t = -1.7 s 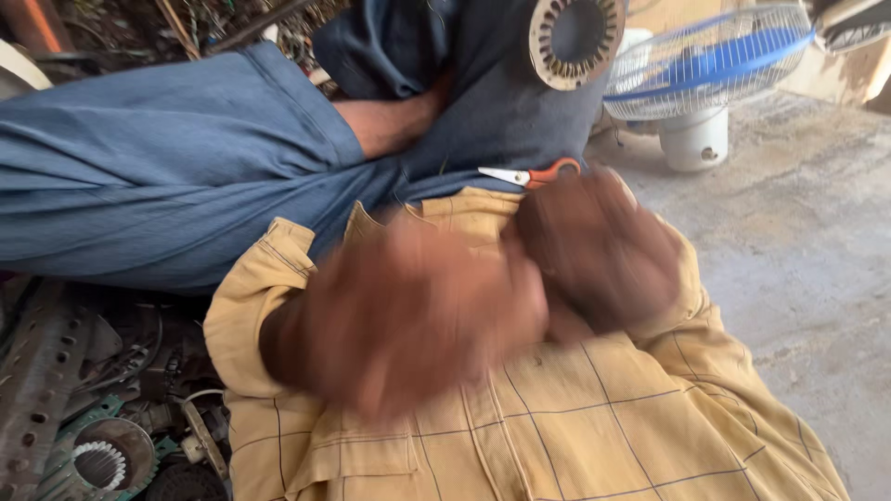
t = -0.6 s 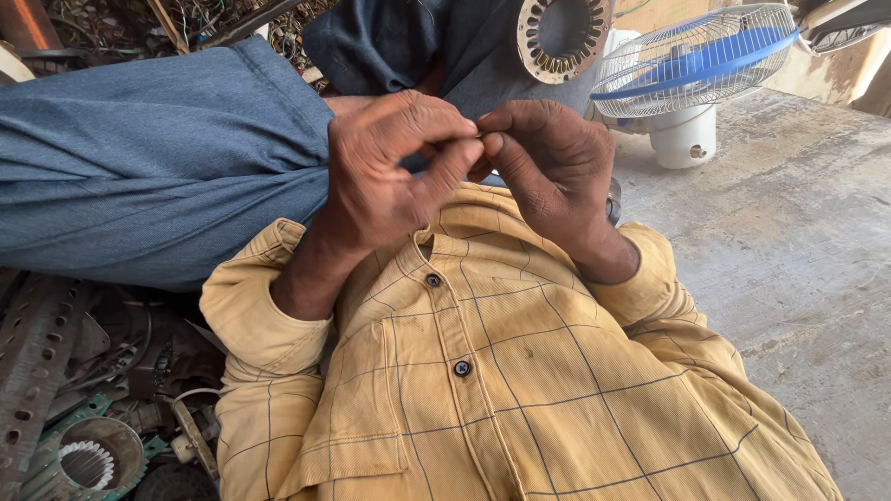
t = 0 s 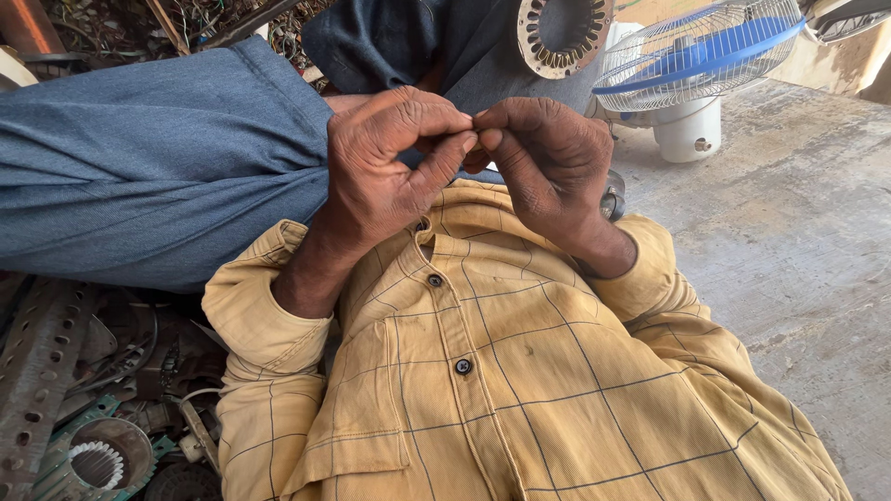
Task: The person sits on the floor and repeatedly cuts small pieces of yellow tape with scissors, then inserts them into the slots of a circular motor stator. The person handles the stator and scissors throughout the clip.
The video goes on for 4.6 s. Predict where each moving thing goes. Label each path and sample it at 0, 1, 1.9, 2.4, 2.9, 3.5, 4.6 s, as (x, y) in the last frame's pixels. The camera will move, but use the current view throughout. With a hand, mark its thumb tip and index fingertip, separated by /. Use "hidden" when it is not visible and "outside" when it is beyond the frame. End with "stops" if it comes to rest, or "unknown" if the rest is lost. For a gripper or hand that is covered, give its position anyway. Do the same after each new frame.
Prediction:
small yellow tape piece: (475, 131) (476, 129) hidden hidden hidden (495, 175) (508, 127)
left hand: (471, 134)/(463, 125) (472, 136)/(463, 127) outside outside outside (491, 188)/(480, 177) (498, 133)/(505, 120)
right hand: (490, 130)/(483, 123) (492, 131)/(490, 123) outside/(647, 486) outside/(636, 487) (648, 493)/(625, 473) (522, 188)/(518, 183) (515, 142)/(524, 124)

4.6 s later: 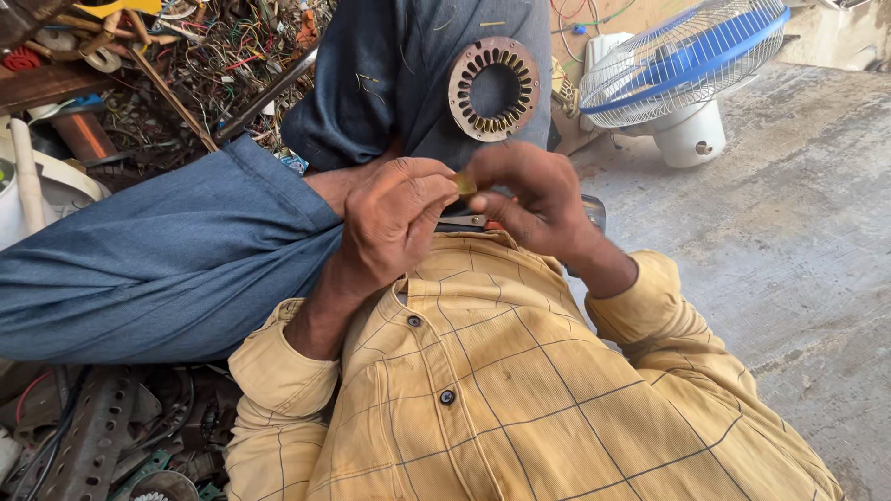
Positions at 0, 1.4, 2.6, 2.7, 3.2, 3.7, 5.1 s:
circular slotted motor stator: (494, 89) (507, 109) (502, 105) (505, 106) (502, 104) (503, 102) (482, 83)
small yellow tape piece: (464, 184) (452, 120) hidden hidden (449, 100) (455, 95) hidden
left hand: (454, 191)/(456, 182) (448, 122)/(438, 111) (452, 109)/(460, 95) (452, 112)/(460, 96) (446, 105)/(448, 80) (455, 93)/(452, 84) (489, 140)/(478, 93)
right hand: (476, 193)/(480, 177) (573, 62)/(502, 73) (550, 58)/(489, 74) (551, 58)/(489, 79) (556, 56)/(500, 81) (550, 58)/(496, 78) (498, 83)/(487, 48)

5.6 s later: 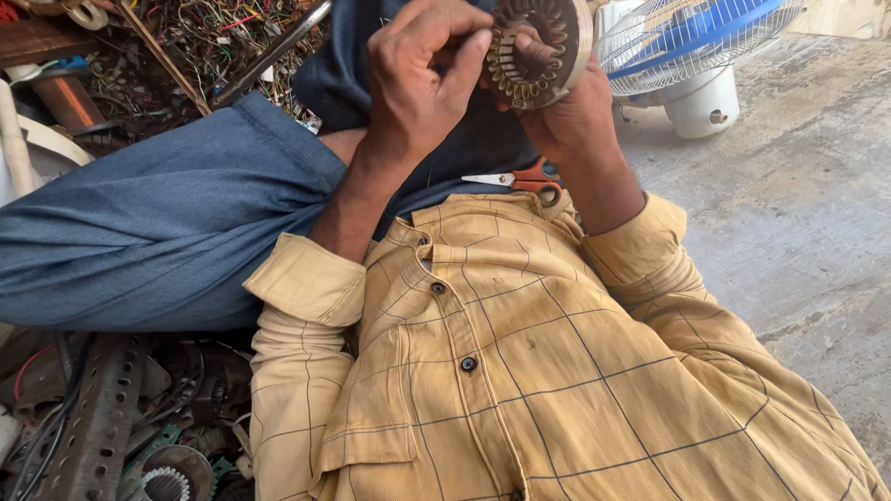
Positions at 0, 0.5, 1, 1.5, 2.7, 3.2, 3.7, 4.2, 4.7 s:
circular slotted motor stator: (539, 46) (541, 54) (509, 86) (499, 95) (551, 46) (542, 45) (555, 41) stops
orange-handled scissors: (518, 181) (518, 181) (518, 181) (518, 181) (544, 188) (509, 192) (407, 39) (443, 26) (465, 20)
left hand: (485, 31)/(483, 25) (487, 27)/(483, 24) (495, 126)/(486, 68) (418, 57)/(417, 40) (523, 189)/(511, 178) (478, 187)/(484, 173) (463, 44)/(449, 40) (505, 14)/(496, 19) unknown
right hand: (529, 39)/(514, 23) (528, 45)/(514, 20) (539, 61)/(523, 40) (495, 80)/(469, 34) (552, 30)/outside (544, 27)/outside (556, 26)/outside (552, 29)/(542, 8) (554, 29)/(543, 8)

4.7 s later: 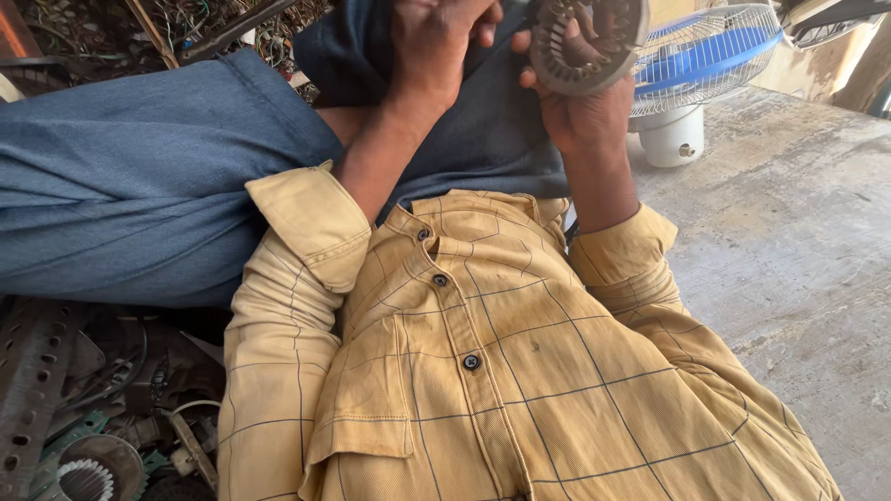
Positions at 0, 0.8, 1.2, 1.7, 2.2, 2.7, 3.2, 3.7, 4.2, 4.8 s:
circular slotted motor stator: (589, 36) (583, 36) (602, 53) (535, 83) stops
orange-handled scissors: outside outside (470, 27) (495, 185) (491, 188) (490, 182) (484, 124) (456, 118) (459, 118) (450, 121)
small yellow tape piece: hidden hidden hidden hidden hidden outside (397, 34) (399, 21) (423, 34) (435, 41)
right hand: (575, 28)/(565, 5) (577, 24)/outside (607, 36)/outside (554, 56)/(543, 1) (497, 205)/(484, 182) (510, 209)/(488, 175) (490, 169)/(474, 93) (477, 165)/(453, 82) (476, 163)/(453, 80) (465, 169)/(446, 85)

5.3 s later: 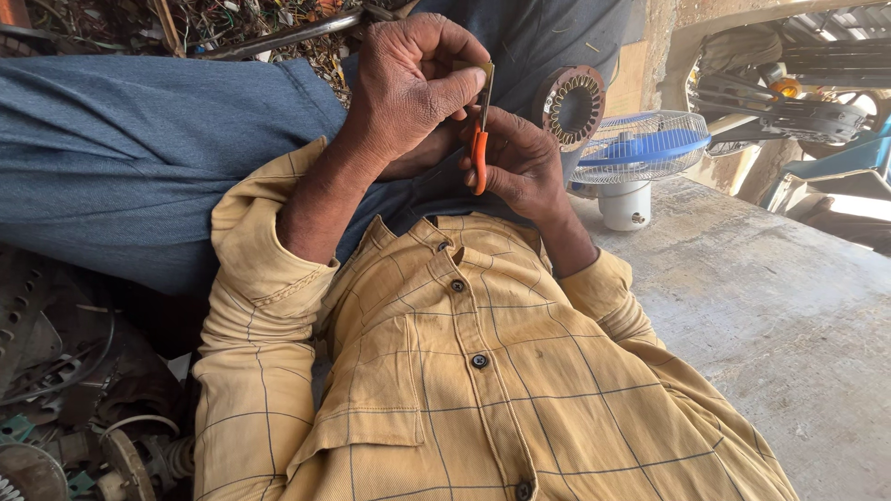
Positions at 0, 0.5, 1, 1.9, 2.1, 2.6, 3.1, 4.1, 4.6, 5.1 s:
orange-handled scissors: (482, 134) (484, 134) (487, 135) (508, 141) (509, 138) (493, 139) (495, 132) (486, 132) (518, 218) (536, 211)
small yellow tape piece: (487, 72) (487, 77) (492, 80) (488, 73) (493, 49) (481, 66) (479, 67) (481, 61) (475, 63) (524, 99)
left hand: (481, 71)/(480, 61) (483, 75)/(486, 68) (490, 81)/(491, 70) (485, 80)/(481, 64) (482, 69)/(489, 58) (488, 67)/(487, 58) (487, 62)/(487, 53) (486, 56)/(480, 47) (470, 63)/(477, 38) (516, 145)/(530, 123)
right hand: (475, 178)/(475, 114) (477, 173)/(477, 114) (472, 176)/(480, 113) (495, 190)/(504, 115) (495, 189)/(501, 115) (486, 185)/(482, 115) (484, 181)/(484, 111) (482, 171)/(480, 111) (519, 243)/(515, 227) (536, 119)/(525, 109)

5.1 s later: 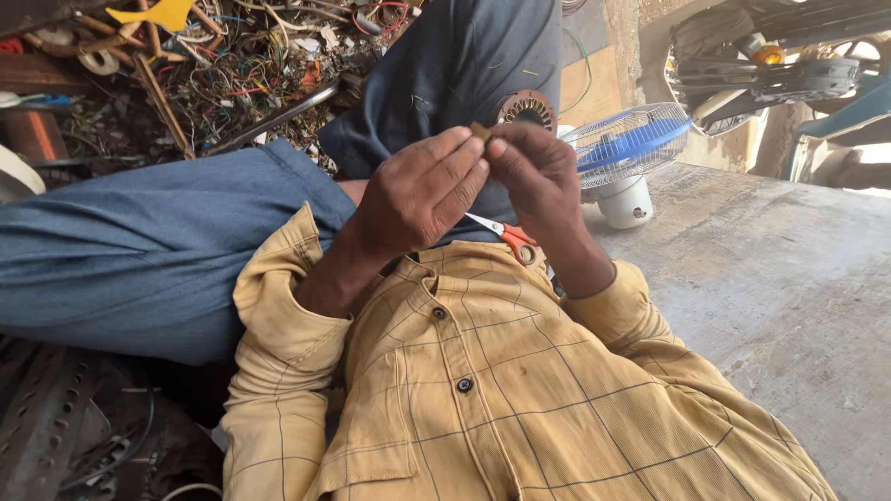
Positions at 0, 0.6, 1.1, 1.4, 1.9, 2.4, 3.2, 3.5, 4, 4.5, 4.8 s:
orange-handled scissors: (507, 234) (507, 234) (506, 229) (500, 191) (474, 195) (475, 191) (531, 264) stops
small yellow tape piece: (480, 132) (489, 141) (464, 135) (471, 142) (465, 137) (475, 145) (478, 182) hidden hidden hidden hidden
left hand: (477, 175)/(483, 154) (481, 147)/(480, 135) (465, 135)/(464, 118) (475, 143)/(473, 127) (472, 139)/(466, 125) (474, 142)/(470, 129) (465, 177)/(466, 168) (458, 196)/(456, 187) (480, 187)/(481, 182) (481, 171)/(482, 164) (482, 173)/(484, 170)
right hand: (499, 146)/(489, 139) (499, 150)/(497, 138) (516, 250)/(506, 222) (503, 239)/(492, 177) (476, 241)/(466, 177) (475, 233)/(467, 175) (505, 232)/(502, 218) (474, 197)/(472, 189) (484, 189)/(481, 185) (501, 176)/(495, 168) (498, 174)/(494, 167)

